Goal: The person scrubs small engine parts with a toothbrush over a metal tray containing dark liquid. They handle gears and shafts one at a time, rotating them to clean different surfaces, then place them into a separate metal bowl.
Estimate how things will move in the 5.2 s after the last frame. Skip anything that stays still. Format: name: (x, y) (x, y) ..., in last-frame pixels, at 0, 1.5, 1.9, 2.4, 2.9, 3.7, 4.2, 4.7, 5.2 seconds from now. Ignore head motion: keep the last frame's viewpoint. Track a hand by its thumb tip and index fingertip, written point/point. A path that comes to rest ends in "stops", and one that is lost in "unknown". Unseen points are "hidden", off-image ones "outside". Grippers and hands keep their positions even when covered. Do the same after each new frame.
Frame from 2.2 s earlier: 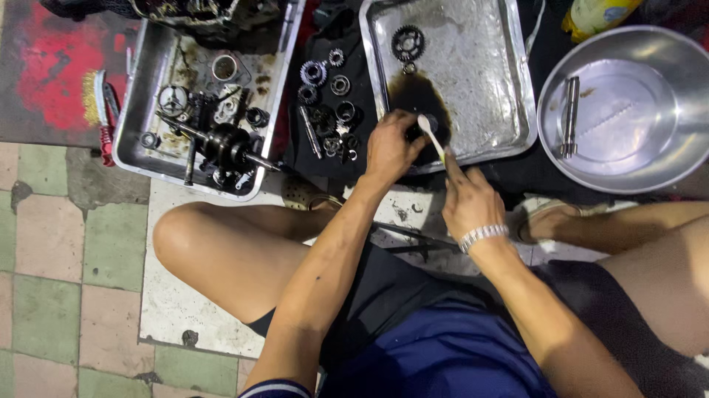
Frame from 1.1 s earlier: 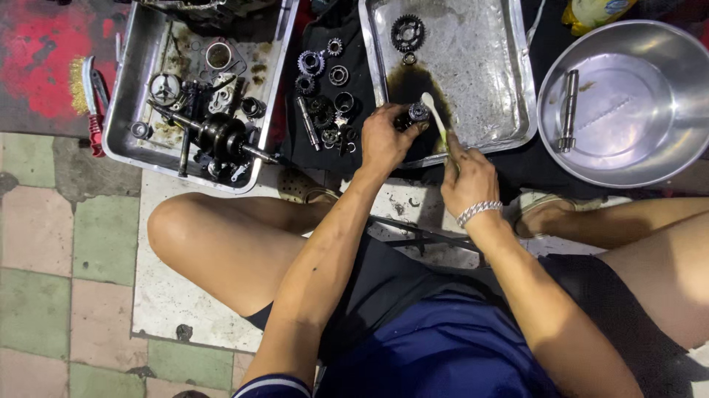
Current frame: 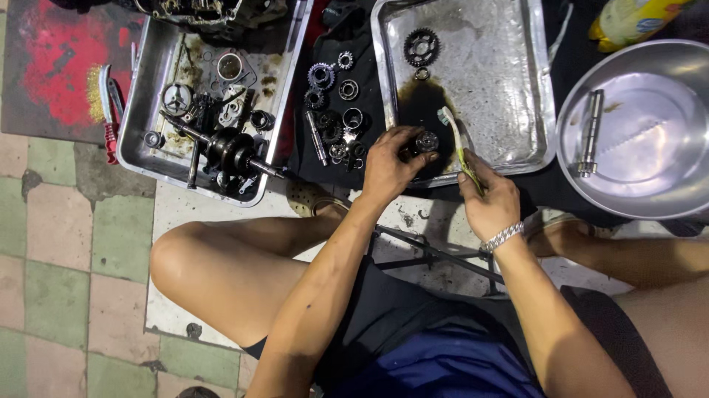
white and green toothbrush: (461, 153) (444, 155) (445, 155) (456, 162) (451, 171) (449, 165) (465, 187) (480, 167) (470, 177)
left hand: (434, 157)/(420, 128) (418, 155)/(419, 139) (430, 160)/(421, 136) (434, 156)/(422, 130) (431, 159)/(422, 132) stops
right hand: (463, 176)/(468, 152) (446, 176)/(450, 157) (450, 179)/(453, 161) (465, 190)/(467, 164) (457, 196)/(458, 167) (458, 193)/(455, 164) (472, 214)/(473, 184) (482, 189)/(487, 165) (475, 201)/(478, 179)

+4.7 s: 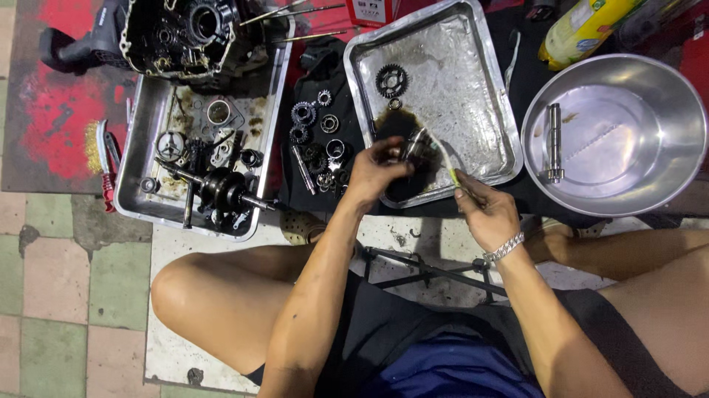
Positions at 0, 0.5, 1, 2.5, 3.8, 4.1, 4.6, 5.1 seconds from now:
white and green toothbrush: (452, 171) (446, 182) (425, 180) (429, 190) (423, 184) (418, 183) (423, 192) (420, 177)
gear shift drum with forks: (408, 151) (403, 152) (398, 151) (399, 152) (391, 157) stops
right hand: (456, 191)/(458, 169) (453, 203)/(454, 183) (432, 200)/(433, 176) (434, 213)/(433, 185) (431, 208)/(430, 183) (427, 204)/(424, 178) (430, 215)/(430, 190) (426, 198)/(424, 175)

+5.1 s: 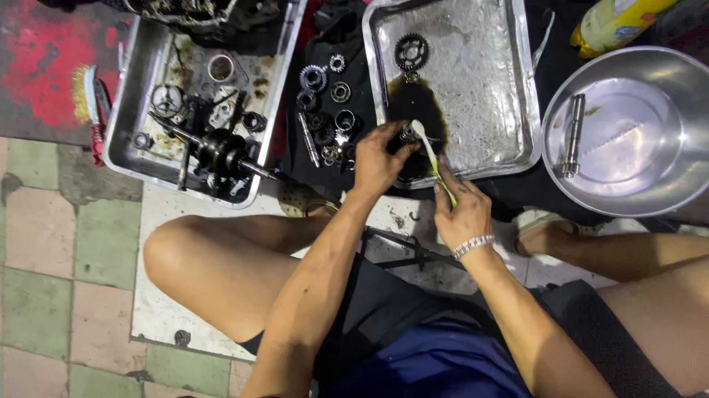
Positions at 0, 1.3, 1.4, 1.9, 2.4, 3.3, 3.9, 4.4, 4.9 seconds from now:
white and green toothbrush: (435, 163) (454, 178) (446, 178) (439, 165) (437, 176) (441, 168) (446, 164) (440, 177) (437, 151)
right hand: (439, 185)/(440, 160) (454, 197)/(458, 173) (451, 201)/(454, 179) (443, 189)/(445, 160) (444, 202)/(443, 176) (445, 188)/(444, 165) (448, 182)/(451, 158) (445, 204)/(447, 172) (444, 181)/(446, 151)

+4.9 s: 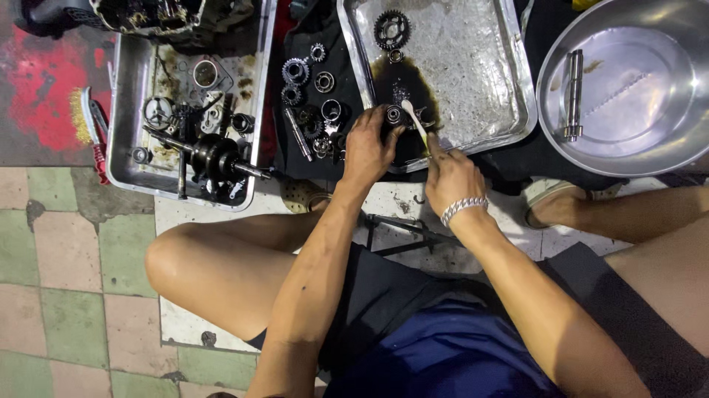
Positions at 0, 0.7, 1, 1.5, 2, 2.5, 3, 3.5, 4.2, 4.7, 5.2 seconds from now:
white and green toothbrush: (423, 134) (426, 141) (423, 135) (433, 153) (427, 150) (436, 148) (430, 160) (426, 146) (465, 151) (458, 155) (451, 152)
gear shift drum with forks: (395, 117) (395, 119) (396, 118) (399, 118) (396, 116) (397, 117) (395, 119) (395, 118) (403, 110) (415, 105) (414, 104)
left hand: (400, 128)/(385, 106) (398, 131)/(384, 108) (399, 130)/(385, 108) (401, 130)/(386, 107) (399, 123)/(380, 106) (401, 125)/(383, 108) (400, 127)/(382, 109) (398, 128)/(384, 109) (409, 122)/(397, 98) stops
right hand: (434, 164)/(433, 132) (435, 171)/(434, 143) (432, 163)/(430, 133) (443, 184)/(442, 155) (438, 180)/(436, 152) (442, 178)/(442, 148) (437, 183)/(434, 152) (428, 163)/(427, 135) (465, 167)/(471, 146) (459, 172)/(464, 152) (454, 171)/(461, 152)

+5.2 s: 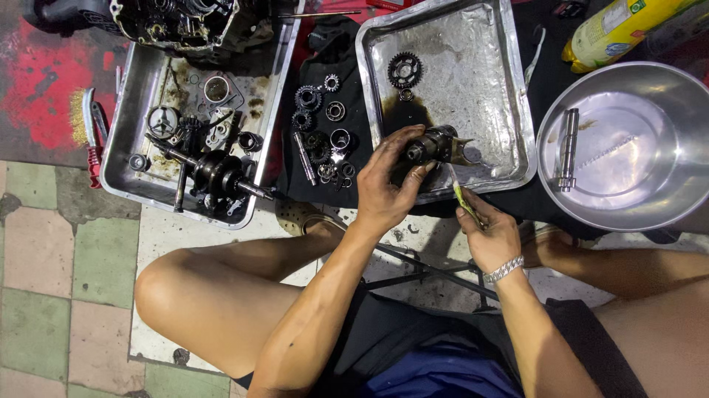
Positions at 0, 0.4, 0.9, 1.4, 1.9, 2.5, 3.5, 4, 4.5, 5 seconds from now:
white and green toothbrush: (458, 190) (454, 189) (454, 192) (453, 186) (453, 177) (418, 181) (429, 179) (426, 170) (428, 167) (432, 172)
gear shift drum with forks: (433, 146) (429, 143) (440, 148) (423, 145) (407, 158) (400, 156) stops
left hand: (428, 165)/(416, 133) (428, 161)/(414, 129) (427, 170)/(425, 135) (421, 162)/(409, 132) (401, 172)/(399, 144) (398, 170)/(391, 149) stops
right hand: (460, 210)/(467, 190) (457, 210)/(463, 190) (456, 210)/(462, 191) (455, 203)/(459, 180) (453, 196)/(458, 175) (424, 202)/(425, 174) (432, 199)/(434, 174) (433, 195)/(434, 171) (436, 195)/(436, 167) (443, 207)/(442, 179)

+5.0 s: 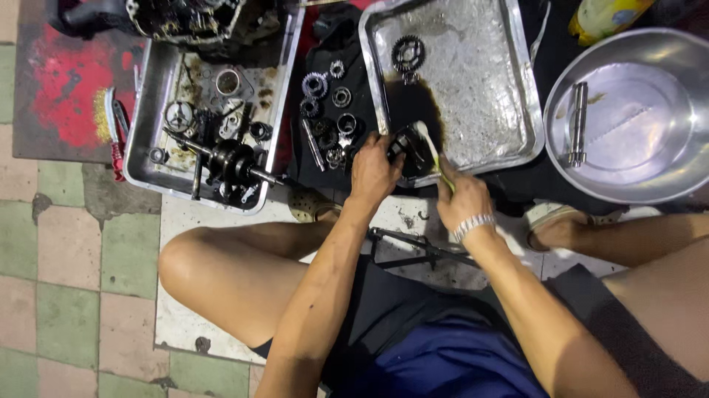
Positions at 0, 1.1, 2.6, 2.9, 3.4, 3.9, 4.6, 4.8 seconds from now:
white and green toothbrush: (436, 157) (435, 164) (418, 160) (420, 156) (434, 163) (436, 144) (459, 155) (467, 155)
left hand: (400, 154)/(393, 136) (401, 154)/(393, 140) (404, 157)/(395, 138) (404, 155)/(394, 135) (404, 154)/(395, 134) (405, 150)/(397, 130) (400, 140)/(388, 130) (394, 132)/(387, 135)
right hand: (448, 191)/(447, 165) (442, 190)/(441, 163) (430, 183)/(425, 155) (427, 179)/(425, 153) (440, 186)/(438, 158) (442, 169)/(442, 140) (459, 177)/(461, 154) (463, 172)/(468, 147)

